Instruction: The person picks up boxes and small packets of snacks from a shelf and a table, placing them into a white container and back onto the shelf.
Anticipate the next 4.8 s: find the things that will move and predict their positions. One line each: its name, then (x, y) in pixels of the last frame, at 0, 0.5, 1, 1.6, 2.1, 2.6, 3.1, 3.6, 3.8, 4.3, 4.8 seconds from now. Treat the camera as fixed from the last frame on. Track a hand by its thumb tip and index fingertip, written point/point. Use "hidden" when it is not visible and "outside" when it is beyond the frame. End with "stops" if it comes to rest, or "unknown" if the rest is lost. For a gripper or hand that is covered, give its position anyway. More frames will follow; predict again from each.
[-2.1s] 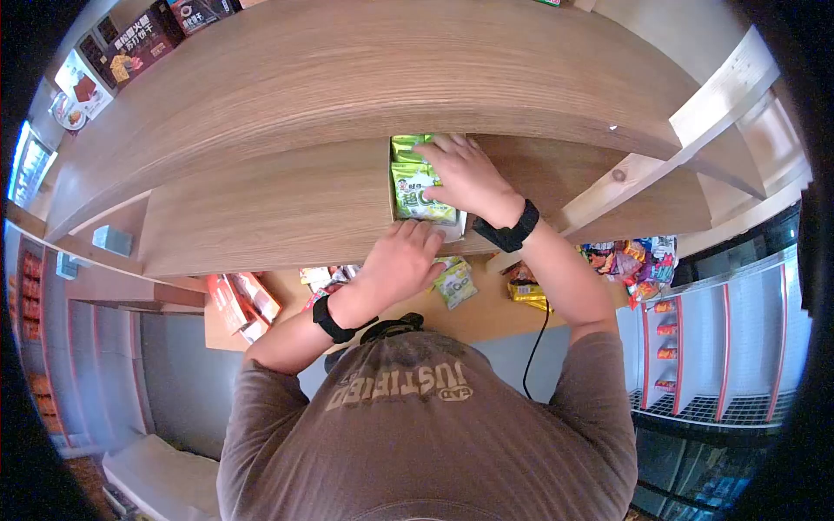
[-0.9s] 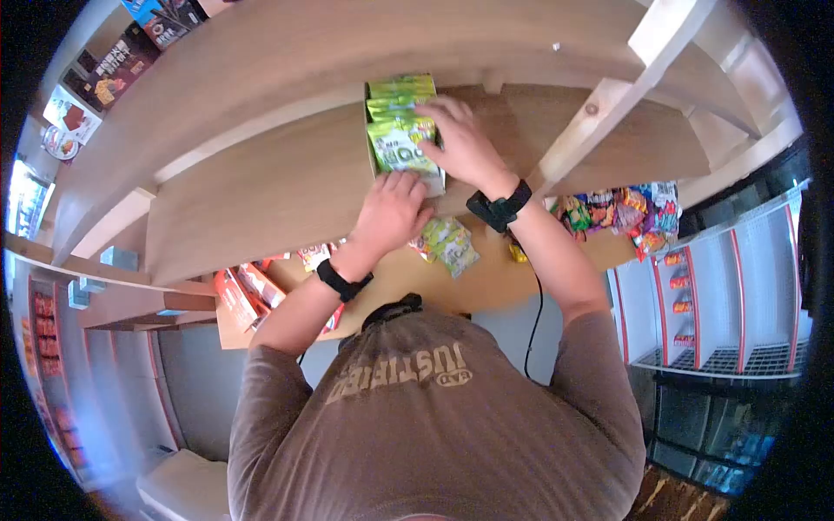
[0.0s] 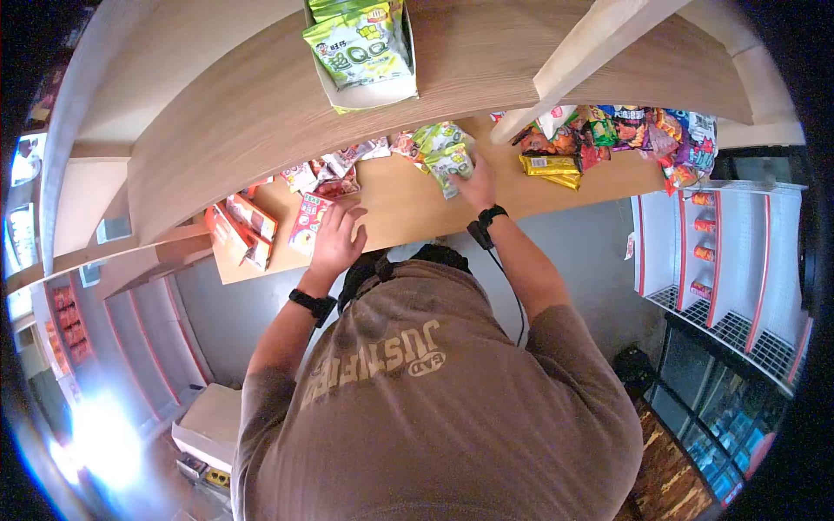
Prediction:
bunch of green candy packets: (450, 167) (445, 158) (416, 206) (396, 204) (351, 63) (352, 68) (360, 70) stops
green candy packet: (437, 137) (437, 137) (437, 137) (437, 137) (437, 137) (437, 137) (437, 137) (437, 137) (437, 137) (437, 139) (440, 161)
left hand: (361, 227)/(362, 211) (348, 253)/(344, 237) (381, 244)/(368, 218) (391, 226)/(370, 191) (322, 95)/(291, 82) (335, 104)/(316, 96) (338, 106)/(322, 95) (358, 96)/(322, 90) stops
right hand: (452, 174)/(469, 155) (449, 164)/(466, 139) (422, 222)/(427, 192) (411, 216)/(416, 194) (358, 83)/(381, 31) (371, 94)/(391, 52) (375, 86)/(399, 37) (412, 82)/(440, 47) (450, 145)/(458, 129) (442, 156)/(466, 117) (444, 176)/(449, 162)

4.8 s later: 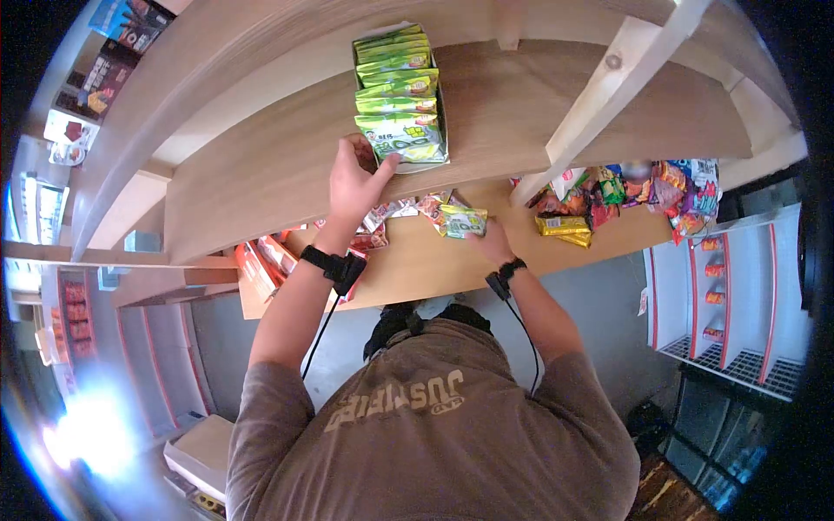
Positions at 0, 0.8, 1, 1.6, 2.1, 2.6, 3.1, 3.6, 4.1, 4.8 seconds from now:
display box of green candy packets: (400, 99) (400, 99) (400, 99) (400, 99) (400, 99) (397, 96) (398, 93) (409, 94) (479, 75) (480, 83)
green candy packet: (463, 221) (404, 142) (419, 145) (418, 146) (406, 138) (402, 137) (404, 132) (418, 136) (491, 110) (501, 125)
left hand: (397, 156)/(368, 148) (391, 159)/(362, 150) (391, 162)/(365, 150) (373, 164)/(365, 146) (385, 156)/(369, 151) (394, 135)/(358, 102) (388, 115)/(358, 93) (371, 120)/(379, 102) (468, 98)/(450, 78) (353, 294)/(335, 285)
right hand: (466, 235)/(471, 222) (425, 148)/(436, 128) (436, 154)/(448, 136) (439, 154)/(445, 131) (417, 133)/(436, 128) (429, 115)/(445, 94) (420, 115)/(436, 105) (430, 153)/(460, 117) (499, 112)/(535, 94) (493, 287)/(492, 287)

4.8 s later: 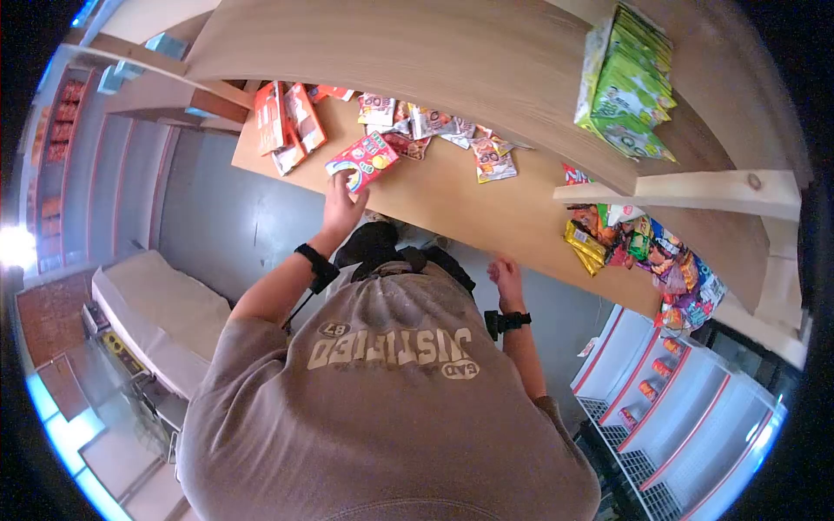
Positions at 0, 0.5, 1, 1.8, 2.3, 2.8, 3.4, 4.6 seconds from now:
white and red cardboard display tray: hidden hidden hidden hidden hidden (541, 180) (496, 239) outside
pair of green SpongeBob snack boxes: hidden hidden hidden hidden hidden hidden (495, 237) (433, 23)
left hand: (368, 191)/(355, 172) (351, 175)/(331, 160) (291, 192)/(289, 198) (291, 227)/(291, 227) (305, 264)/(302, 264) (339, 230)/(337, 224) (478, 246)/(502, 226) (403, 52)/outside
right hand: (500, 259)/(497, 257) (496, 290)/(492, 289) (453, 293)/(450, 295) (503, 161)/(502, 166) (528, 138)/(531, 139) (560, 189)/(561, 180) (548, 269)/(545, 246) (526, 101)/(551, 83)

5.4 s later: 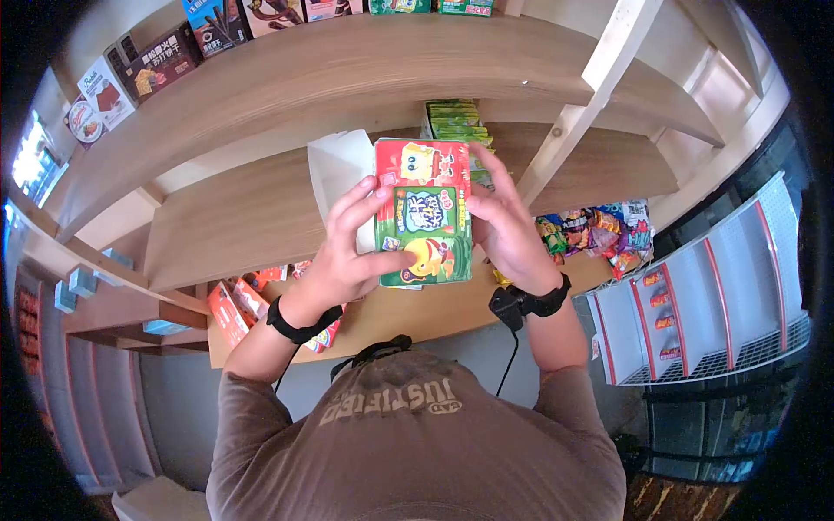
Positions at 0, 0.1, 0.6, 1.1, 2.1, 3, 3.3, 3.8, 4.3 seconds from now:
pair of green SpongeBob snack boxes: (422, 212) (430, 204) (445, 239) (442, 215) outside outside outside (512, 29) (521, 33)
left hand: (404, 258)/(411, 255) (413, 255)/(414, 236) (382, 182)/(398, 168) (440, 237)/(425, 175) (302, 209)/(277, 186) (319, 216)/(303, 197) (318, 216)/(305, 199) (325, 210)/(314, 197) (324, 210)/(315, 199)
right hand: (471, 196)/(469, 151) (478, 194)/(484, 143) (470, 248)/(482, 228) (478, 244)/(482, 145) outside outside outside (524, 143)/(539, 99) (540, 82)/(544, 35)

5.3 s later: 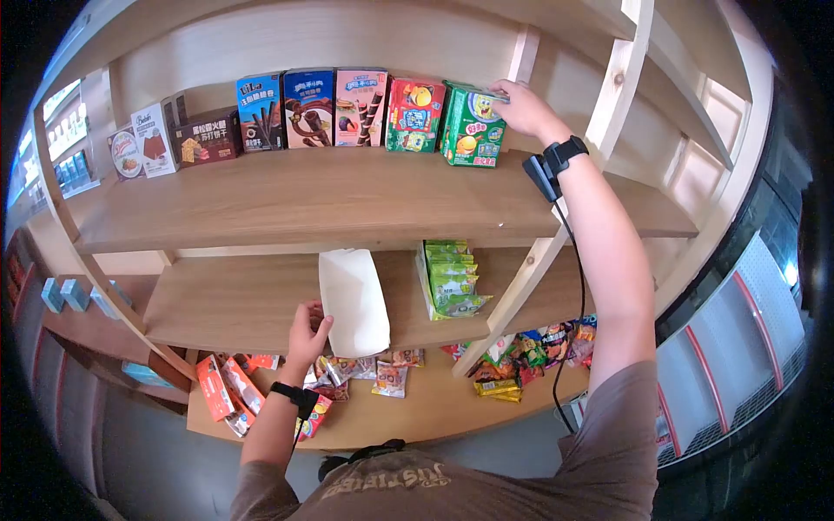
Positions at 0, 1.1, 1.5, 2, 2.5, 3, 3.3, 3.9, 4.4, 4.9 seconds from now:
white and red cardboard display tray: (354, 302) (356, 303) (377, 297) stops
pair of green SpongeBob snack boxes: (474, 128) (481, 182) stops
red SpongeBob snack box: (313, 415) (313, 415) (313, 415) (313, 415) (292, 412) (291, 412) (294, 408) (250, 345) (214, 220) (221, 179)
red SpongeBob snack box: hidden hidden hidden hidden (325, 402) (350, 414) (330, 411) (311, 388) (288, 276) (303, 156)
left hand: (330, 317)/(320, 305) (330, 316)/(320, 323) (325, 315)/(326, 302) (276, 386)/(267, 383) (332, 427)/(308, 402) (308, 428)/(284, 404) (302, 430)/(287, 403) (259, 392)/(248, 343) (205, 267)/(188, 212) (186, 185)/(179, 158)
right hand: (496, 104)/(494, 86) (485, 125)/(514, 91) (491, 202)/(511, 145) (487, 323)/(480, 296) (370, 414)/(372, 414) (356, 401)/(355, 404) (342, 405)/(340, 409) (324, 381)/(329, 364) (314, 274)/(318, 247) (342, 149)/(359, 130)

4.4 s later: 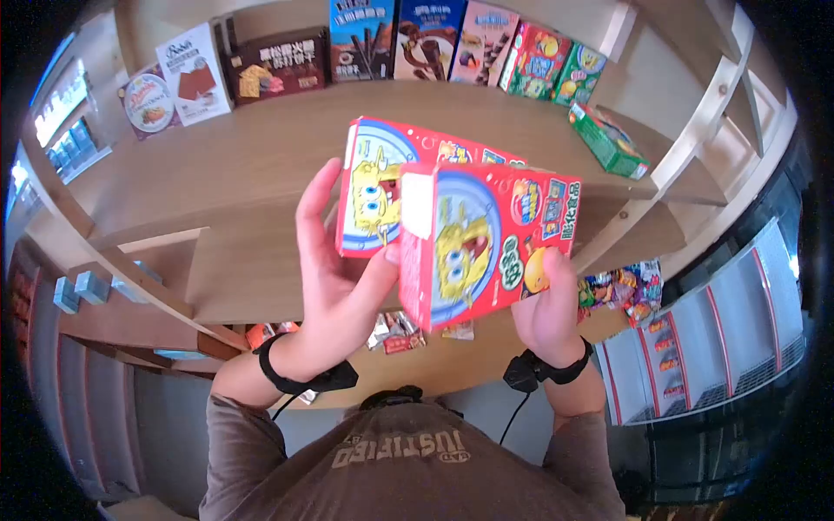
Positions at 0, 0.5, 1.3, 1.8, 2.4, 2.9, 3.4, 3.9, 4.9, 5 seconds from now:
red SpongeBob snack box: (404, 176) (416, 112) (509, 61) (587, 110) (567, 72) (540, 73) stops
red SpongeBob snack box: (490, 244) (559, 111) (540, 79) (591, 128) (583, 81) (558, 79) stops
left hand: (397, 246)/(333, 162) (366, 120)/(324, 76) (548, 85)/(452, 14) (596, 145)/(546, 26) (516, 144)/(499, 87) unknown
right hand: (545, 245)/(522, 209) (627, 128)/(607, 101) (579, 122)/(566, 91) (612, 138)/(592, 58) (600, 87)/(578, 34) (574, 83)/(558, 34) (586, 86)/(580, 31) (545, 353)/(533, 340) (376, 332)/(379, 316) (372, 331)/(379, 311)

